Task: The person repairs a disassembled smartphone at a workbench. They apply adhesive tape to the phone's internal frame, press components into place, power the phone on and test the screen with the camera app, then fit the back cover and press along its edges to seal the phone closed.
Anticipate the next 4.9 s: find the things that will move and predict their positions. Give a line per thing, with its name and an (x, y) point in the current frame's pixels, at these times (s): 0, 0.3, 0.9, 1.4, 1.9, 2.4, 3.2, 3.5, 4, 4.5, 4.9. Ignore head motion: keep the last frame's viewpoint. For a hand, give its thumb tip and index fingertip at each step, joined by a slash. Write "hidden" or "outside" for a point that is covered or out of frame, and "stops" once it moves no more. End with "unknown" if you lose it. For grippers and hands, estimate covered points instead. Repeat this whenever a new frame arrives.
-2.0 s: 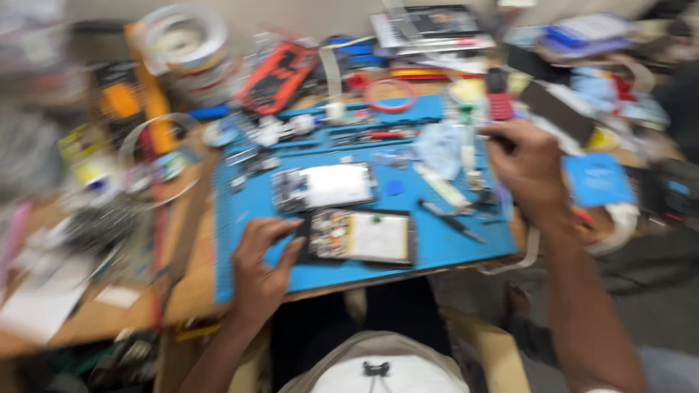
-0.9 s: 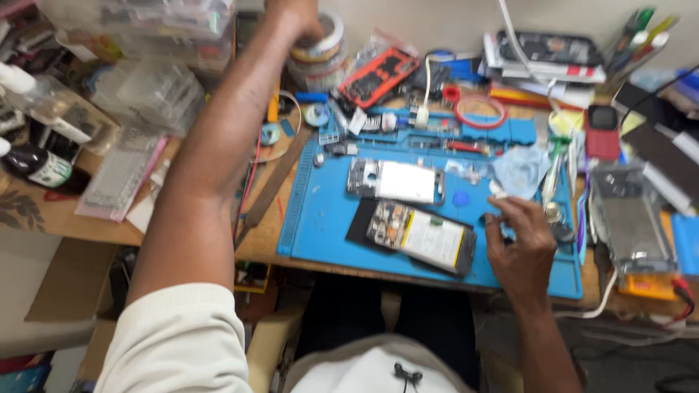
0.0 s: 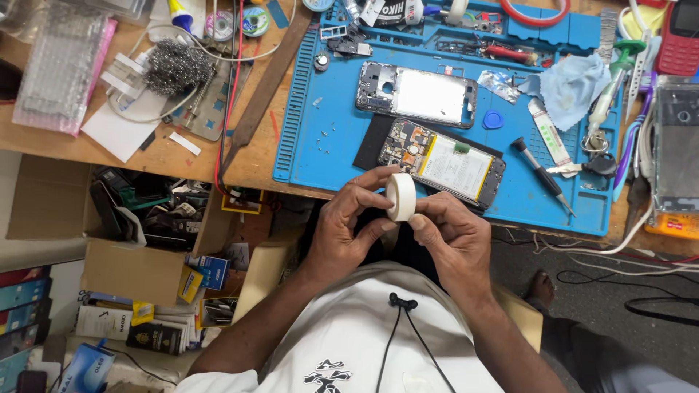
small white tape roll: (401, 196) (393, 197) (396, 205) (400, 208) (397, 207) (399, 207) (397, 210) (401, 217) (400, 219) (397, 228) (395, 232)
left hand: (393, 224)/(385, 201) (394, 225)/(387, 175) (398, 228)/(392, 184) (399, 233)/(393, 194) (398, 242)/(384, 184) (399, 232)/(391, 188) (399, 235)/(392, 187) (396, 231)/(401, 200) (402, 242)/(400, 196) (385, 229)/(393, 209) (385, 237)/(394, 213)
right hand: (413, 218)/(407, 206) (407, 216)/(402, 203) (404, 221)/(397, 207) (406, 228)/(399, 214) (408, 227)/(398, 213) (407, 227)/(396, 213) (408, 226)/(397, 218) (409, 229)/(398, 220) (416, 228)/(399, 219) (418, 235)/(398, 230) (414, 240)/(400, 238)

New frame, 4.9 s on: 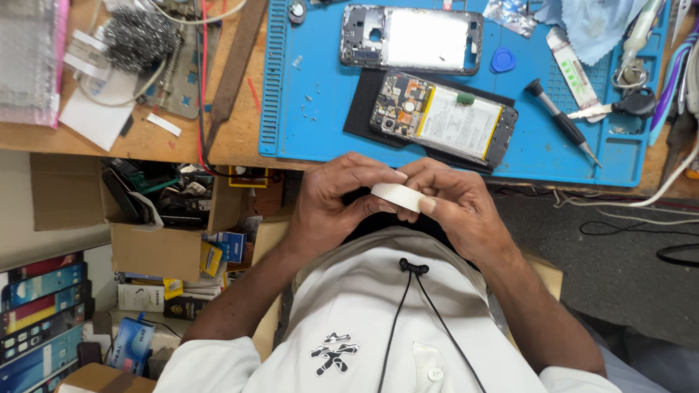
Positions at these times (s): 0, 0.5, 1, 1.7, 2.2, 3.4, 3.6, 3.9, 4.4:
small white tape roll: (399, 196) (403, 195) (401, 197) (400, 194) (399, 195) (399, 201) (399, 201) (397, 202) (387, 181)
right hand: (421, 203)/(405, 202) (422, 199)/(411, 197) (420, 197)/(408, 197) (427, 202)/(406, 198) (422, 207)/(406, 198) (421, 206)/(404, 200) (419, 205)/(401, 197) (419, 210)/(399, 201) (435, 186)/(431, 171)

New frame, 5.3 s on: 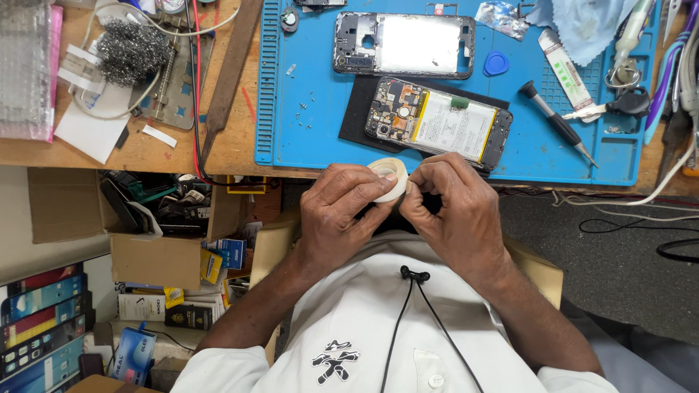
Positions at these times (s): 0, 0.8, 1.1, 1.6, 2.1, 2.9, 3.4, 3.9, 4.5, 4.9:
small white tape roll: (387, 179) (388, 181) (388, 182) (389, 181) (387, 192) (378, 200) (376, 203) (394, 220) (370, 189) (368, 156)
short strip of translucent tape: hidden hidden hidden hidden hidden hidden (407, 195) (422, 200) hidden hidden
left hand: (393, 198)/(391, 179) (394, 202)/(394, 180) (391, 202)/(394, 181) (393, 202)/(396, 182) (396, 208)/(399, 173) (390, 220)/(401, 175) (380, 220)/(407, 183) (405, 239)/(412, 208) (372, 213)/(375, 167) (373, 181)/(364, 127)
right hand: (412, 184)/(421, 181) (412, 183)/(420, 179) (419, 183)/(418, 178) (414, 185)/(420, 180) (420, 193)/(419, 194) (409, 201)/(412, 200) (419, 194)/(419, 192) (429, 200)/(431, 200) (625, 111)/(639, 86) (654, 136)/(667, 109)

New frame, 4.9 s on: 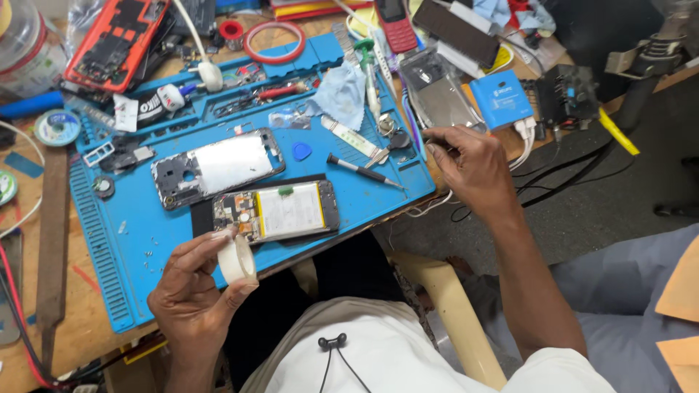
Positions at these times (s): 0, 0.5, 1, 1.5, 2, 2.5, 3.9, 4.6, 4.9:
small white tape roll: (237, 262) (227, 242) (229, 244) (229, 243) (228, 241) (229, 236) (228, 243) stops
grey phone in clear plastic wrap: (439, 96) (436, 92) (441, 91) (438, 49) (438, 49) (438, 49) (424, 13) (438, 17) (438, 17)
left hand: (252, 281)/(220, 240) (241, 257)/(208, 219) (245, 260)/(208, 221) (246, 260)/(209, 221) (243, 255)/(207, 218) (248, 250)/(212, 213) (243, 255)/(208, 222) stops
right hand: (432, 148)/(428, 129) (449, 148)/(448, 129) (413, 178)/(472, 110) (410, 164)/(401, 150) (439, 109)/(428, 85) (415, 92)/(408, 81) (453, 31)/(454, 36) (408, 78)/(409, 77) (408, 87)/(425, 83)

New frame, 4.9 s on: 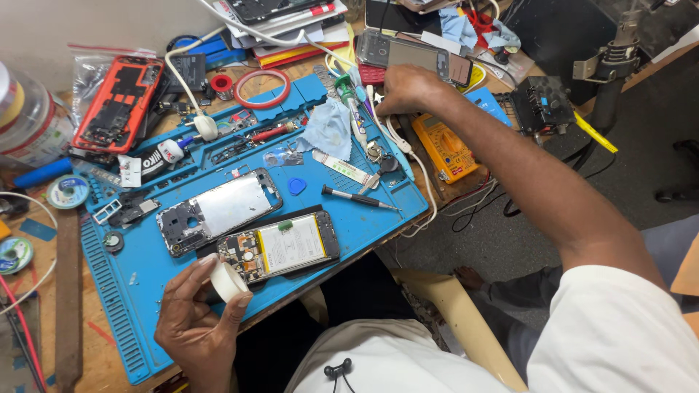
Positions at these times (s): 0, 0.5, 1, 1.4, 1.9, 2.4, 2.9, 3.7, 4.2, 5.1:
small white tape roll: (229, 283) (233, 271) (231, 270) (232, 268) (234, 273) (235, 273) (243, 261) (191, 277) (194, 286) (218, 281)
steel scissors: hidden (415, 48) (424, 55) (436, 80) (409, 108) hidden hidden (427, 204) (423, 357) (446, 318)
white split power cable: (403, 145) (403, 145) (429, 121) (427, 143) (417, 152) hidden hidden (416, 150) stops
left hand: (248, 292)/(207, 262) (253, 281)/(214, 252) (251, 281)/(213, 251) (251, 279)/(214, 249) (254, 285)/(215, 254) (254, 283)/(217, 252) (270, 271)/(233, 242) (215, 290)/(177, 254) (220, 296)/(181, 262) (247, 302)/(213, 261)
right hand: (389, 112)/(404, 107) (406, 61)/(411, 64) (413, 62)/(411, 53) (427, 79)/(442, 46) (417, 153)/(413, 136) (414, 127)/(412, 125) (407, 106)/(422, 99) (437, 204)/(430, 201) (464, 367)/(437, 362) (482, 339)/(452, 311)

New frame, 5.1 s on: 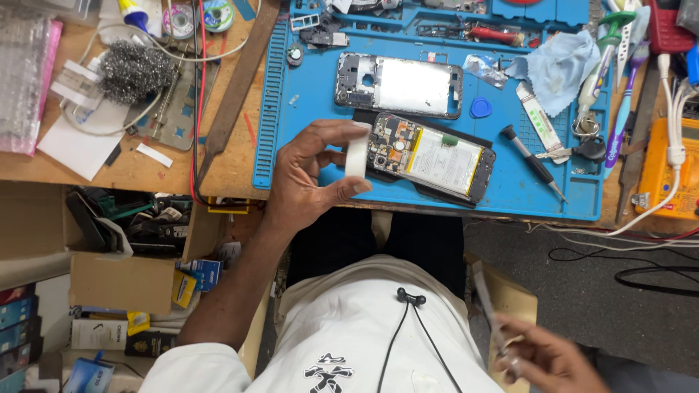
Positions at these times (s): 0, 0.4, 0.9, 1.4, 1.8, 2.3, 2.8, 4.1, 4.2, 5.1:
small white tape roll: (357, 153) (382, 188) (392, 212) (385, 213) (379, 209) (381, 226) (372, 240) (245, 118) stops
steel scissors: (494, 322) (465, 232) (452, 230) (457, 234) (596, 79) stops
short strip of translucent tape: hidden hidden hidden hidden hidden (434, 184) (431, 191) (435, 178) (447, 167) (415, 160)
left hand: (369, 188)/(363, 132) (384, 218)/(397, 165) (396, 240)/(414, 190) (387, 241)/(407, 168) (381, 237)/(398, 139) (396, 261)/(427, 184) (378, 272)/(422, 213) (375, 187)/(396, 164) (375, 185)/(396, 163) (374, 178)/(405, 164)
right hand: (510, 361)/(496, 319) (496, 291)/(479, 232) (481, 279)/(458, 232) (497, 289)/(474, 232) (589, 129)/(606, 117) (453, 186)/(442, 173) (452, 190)/(448, 186) (447, 175)/(449, 169) (455, 166)/(456, 161) (429, 160)/(425, 150)

